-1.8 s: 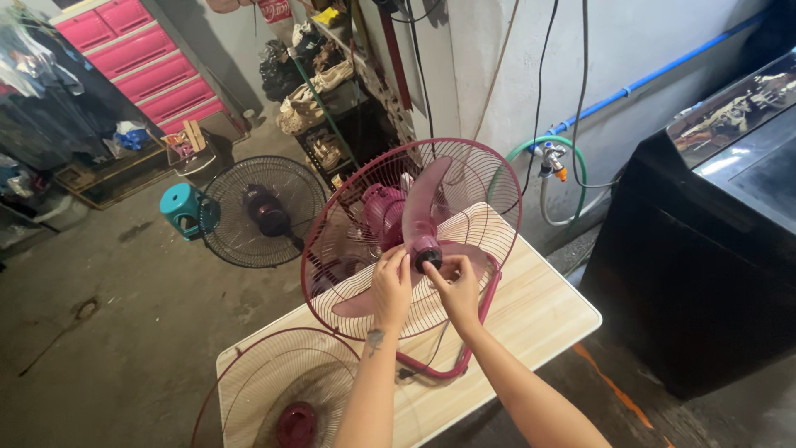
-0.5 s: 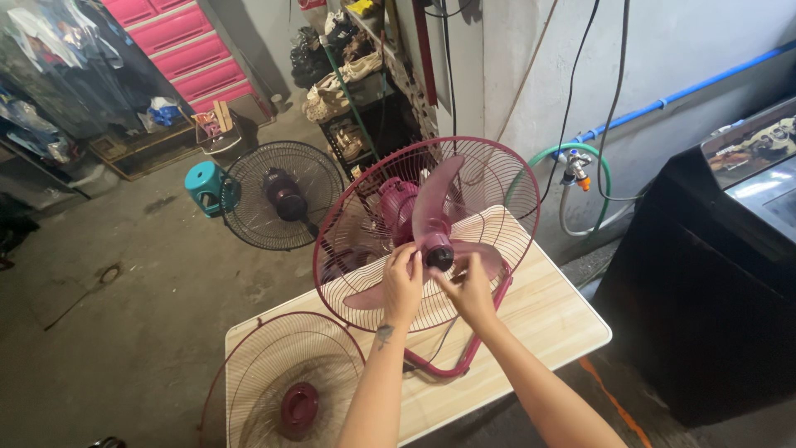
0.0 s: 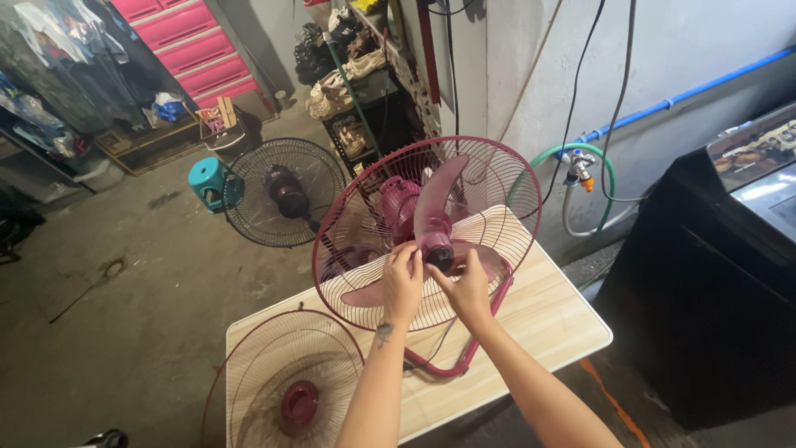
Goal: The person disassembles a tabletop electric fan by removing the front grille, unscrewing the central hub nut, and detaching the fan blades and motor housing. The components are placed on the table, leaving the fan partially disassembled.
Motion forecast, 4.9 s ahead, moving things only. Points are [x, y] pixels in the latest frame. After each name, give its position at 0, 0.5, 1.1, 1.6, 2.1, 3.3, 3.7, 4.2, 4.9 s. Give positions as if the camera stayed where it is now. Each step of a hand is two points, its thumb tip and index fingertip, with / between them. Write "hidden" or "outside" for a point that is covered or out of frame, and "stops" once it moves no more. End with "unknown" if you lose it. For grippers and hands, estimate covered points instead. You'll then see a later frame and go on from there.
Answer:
right hand: [431, 268]/[453, 263] [452, 253]/[437, 274] [440, 279]/[430, 258] [449, 255]/[452, 262] [440, 275]/[446, 254] [446, 266]/[458, 255] [432, 274]/[437, 254] [453, 254]/[446, 258] [436, 278]/[436, 250]

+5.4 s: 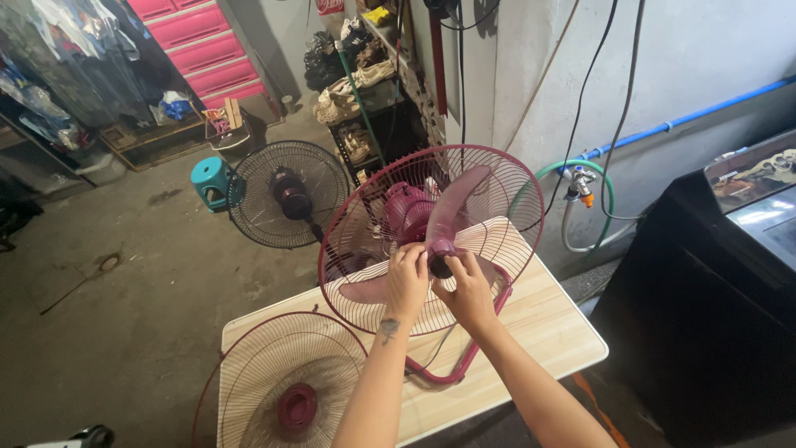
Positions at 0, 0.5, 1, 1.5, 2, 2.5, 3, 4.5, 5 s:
right hand: [435, 282]/[446, 258] [440, 265]/[455, 267] [452, 264]/[445, 266] [448, 289]/[431, 269] [433, 275]/[452, 258] [454, 260]/[445, 266] [440, 287]/[441, 266] [442, 283]/[434, 261] [452, 257]/[443, 275]

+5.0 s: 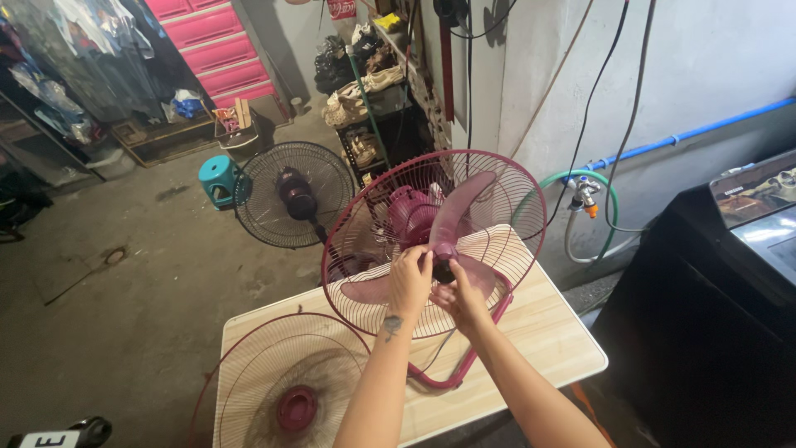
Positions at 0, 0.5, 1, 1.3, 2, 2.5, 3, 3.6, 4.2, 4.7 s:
right hand: [456, 263]/[446, 280] [454, 277]/[432, 287] [452, 291]/[464, 269] [448, 287]/[435, 269] [458, 266]/[446, 275] [453, 288]/[463, 268] [435, 287]/[452, 268] [462, 273]/[439, 280] [442, 287]/[435, 263] [448, 264]/[454, 276]

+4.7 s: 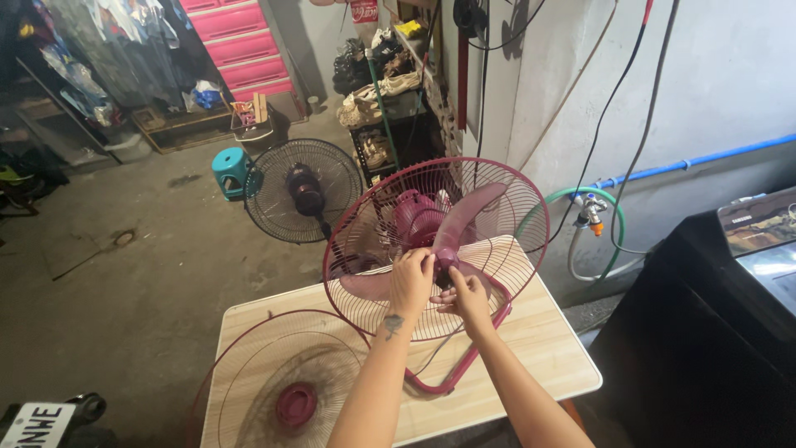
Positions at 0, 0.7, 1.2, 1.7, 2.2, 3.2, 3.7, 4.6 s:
black blade hub nut: [445, 276] [452, 302] [423, 326] [363, 370] [372, 390] [327, 371] [310, 383] [372, 402]
maroon front fan grille: [296, 404] [296, 404] [296, 404] [296, 404] [296, 404] [282, 360] [280, 362] [288, 361]
left hand: [432, 255]/[429, 252] [428, 261]/[428, 246] [434, 351]/[414, 309] [369, 382]/[349, 356] outside [276, 438]/[263, 439] [279, 446]/[271, 443] [288, 439]/[273, 442]
right hand: [452, 269]/[456, 282] [464, 294]/[435, 298] [437, 312]/[413, 325] [380, 353]/[365, 377] [372, 385]/[373, 385] [324, 369]/[332, 360] [313, 383]/[316, 381] [383, 400]/[386, 395]

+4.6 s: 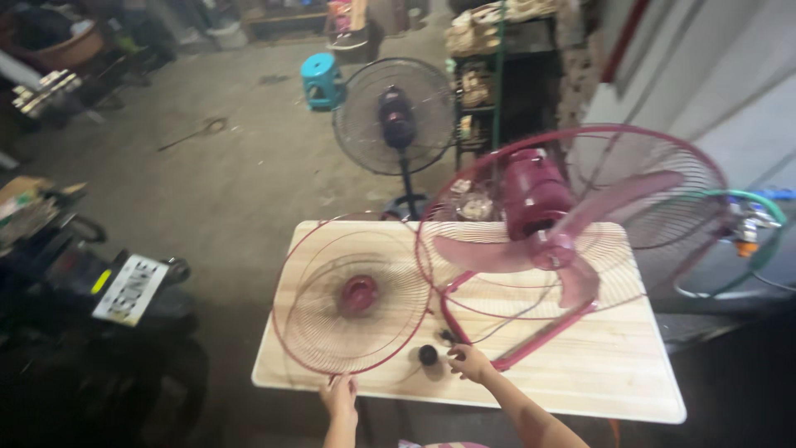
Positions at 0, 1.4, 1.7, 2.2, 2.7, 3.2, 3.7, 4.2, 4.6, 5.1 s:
maroon front fan grille: [358, 294] [372, 304] stops
left hand: [348, 365]/[333, 361] [548, 271]/[528, 252] [551, 271]/[539, 250] [553, 266]/[539, 240] [550, 266]/[537, 244] [558, 271]/[534, 238] [553, 274]/[538, 231] [546, 273]/[531, 230] [565, 270]/[547, 232] [565, 267]/[553, 240]
right hand: [442, 357]/[444, 351] [559, 264]/[593, 247] [560, 267]/[588, 242] [554, 265]/[567, 238] [553, 266]/[565, 239] [548, 264]/[560, 234] [544, 263]/[547, 240] [545, 271]/[554, 241] [543, 266]/[555, 240] [539, 266]/[548, 253]

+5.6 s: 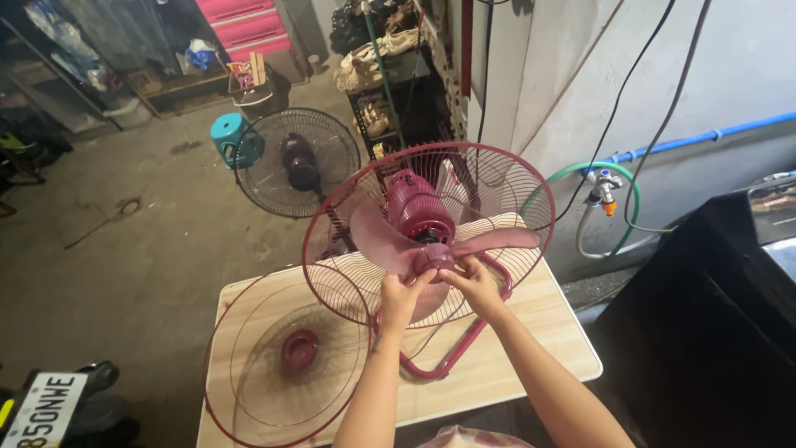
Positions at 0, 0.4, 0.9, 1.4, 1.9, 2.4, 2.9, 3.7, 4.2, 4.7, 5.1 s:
translucent pink fan blades: [434, 261] [436, 274] [422, 320] [387, 396] [405, 395] [445, 341] [439, 322] stops
left hand: [433, 272]/[421, 250] [434, 286]/[425, 269] [418, 391]/[414, 374] outside outside/[397, 441] [379, 395]/[373, 386] [357, 410]/[352, 398] [390, 320]/[385, 303] [330, 276]/[284, 259] [319, 281]/[305, 265] [320, 280]/[305, 266]
right hand: [444, 274]/[446, 255] [448, 284]/[447, 264] [440, 319]/[437, 318] [404, 387]/[403, 397] [421, 389]/[419, 401] [450, 334]/[451, 339] [440, 315]/[439, 319] [444, 318]/[446, 315] [434, 270]/[450, 251] [416, 254]/[435, 228] [415, 250]/[436, 229]

